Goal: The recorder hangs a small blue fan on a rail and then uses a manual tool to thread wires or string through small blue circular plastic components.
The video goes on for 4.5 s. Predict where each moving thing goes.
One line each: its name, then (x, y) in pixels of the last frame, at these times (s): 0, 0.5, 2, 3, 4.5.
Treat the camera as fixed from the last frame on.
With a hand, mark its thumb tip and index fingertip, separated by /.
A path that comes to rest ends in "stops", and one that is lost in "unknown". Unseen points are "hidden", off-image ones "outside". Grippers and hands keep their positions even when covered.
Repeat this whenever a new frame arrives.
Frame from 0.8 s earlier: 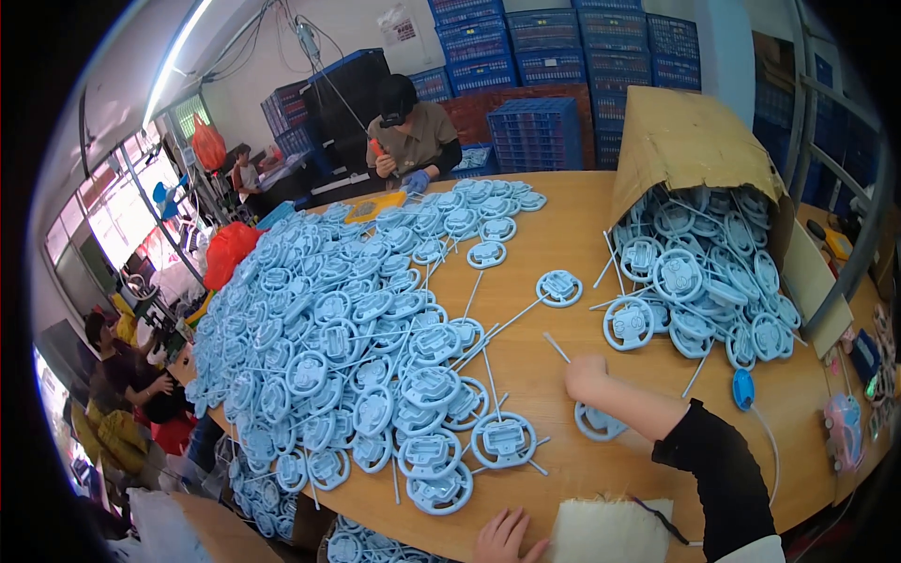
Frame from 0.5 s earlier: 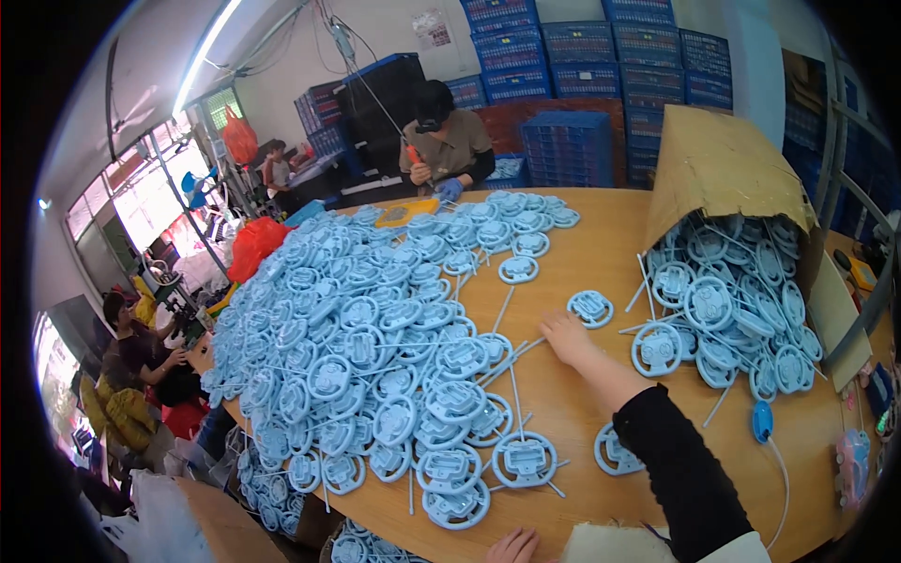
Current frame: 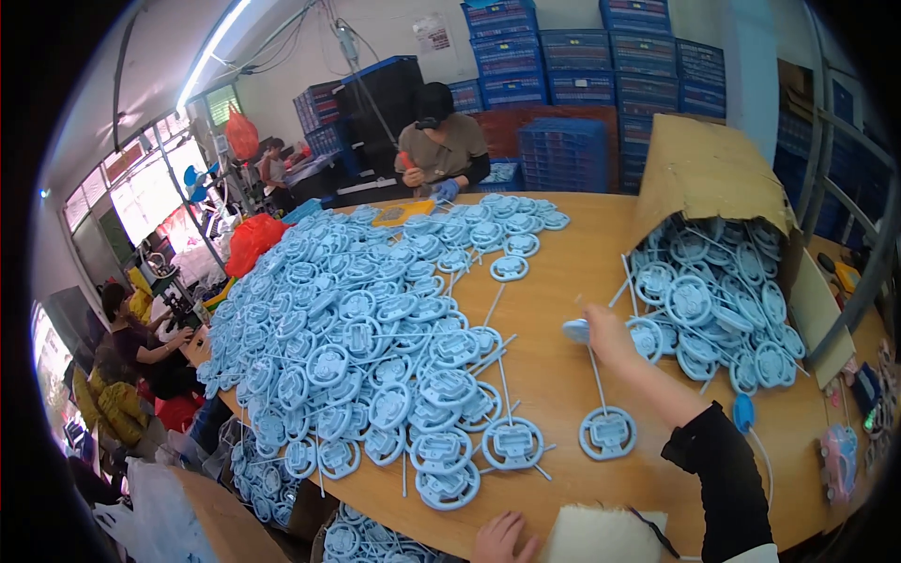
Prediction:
light blue steering-wheel remote with antenna: (579, 331) (569, 550) (631, 543) (609, 527) (625, 526)
white cable with dark probe wires: (770, 486) (770, 486) (761, 527) (740, 534) (764, 513)
left hand: (535, 538)/(523, 521) (575, 549)/(563, 517) (598, 537)/(604, 536) (570, 518)/(576, 509) (598, 522)/(614, 515)
right hand: (589, 320)/(589, 319) (563, 515)/(570, 504) (642, 557)/(648, 556) (619, 543)/(623, 541) (634, 544)/(643, 541)

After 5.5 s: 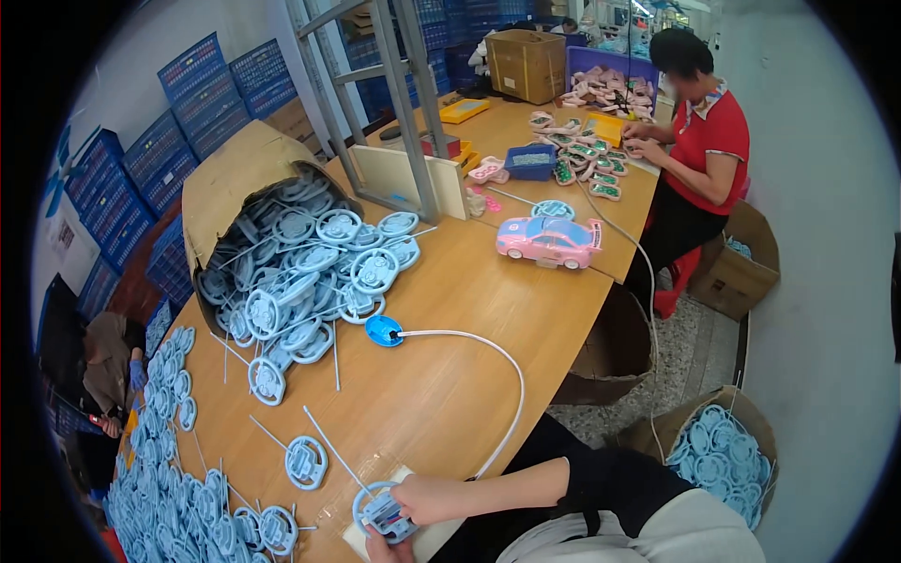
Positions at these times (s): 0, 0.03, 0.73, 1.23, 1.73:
light blue steering-wheel remote with antenna: (384, 512) (387, 509) outside (224, 561) (224, 561)
white cable with dark probe wires: (521, 387) (524, 385) (497, 365) (496, 361) (496, 353)
left hand: (364, 527)/(374, 508) (368, 526)/(375, 508) outside (289, 487)/(272, 496) (336, 474)/(291, 468)
right hand: (404, 515)/(408, 505) (404, 515)/(408, 505) (417, 483)/(416, 475) (415, 474)/(413, 470) (431, 470)/(431, 468)

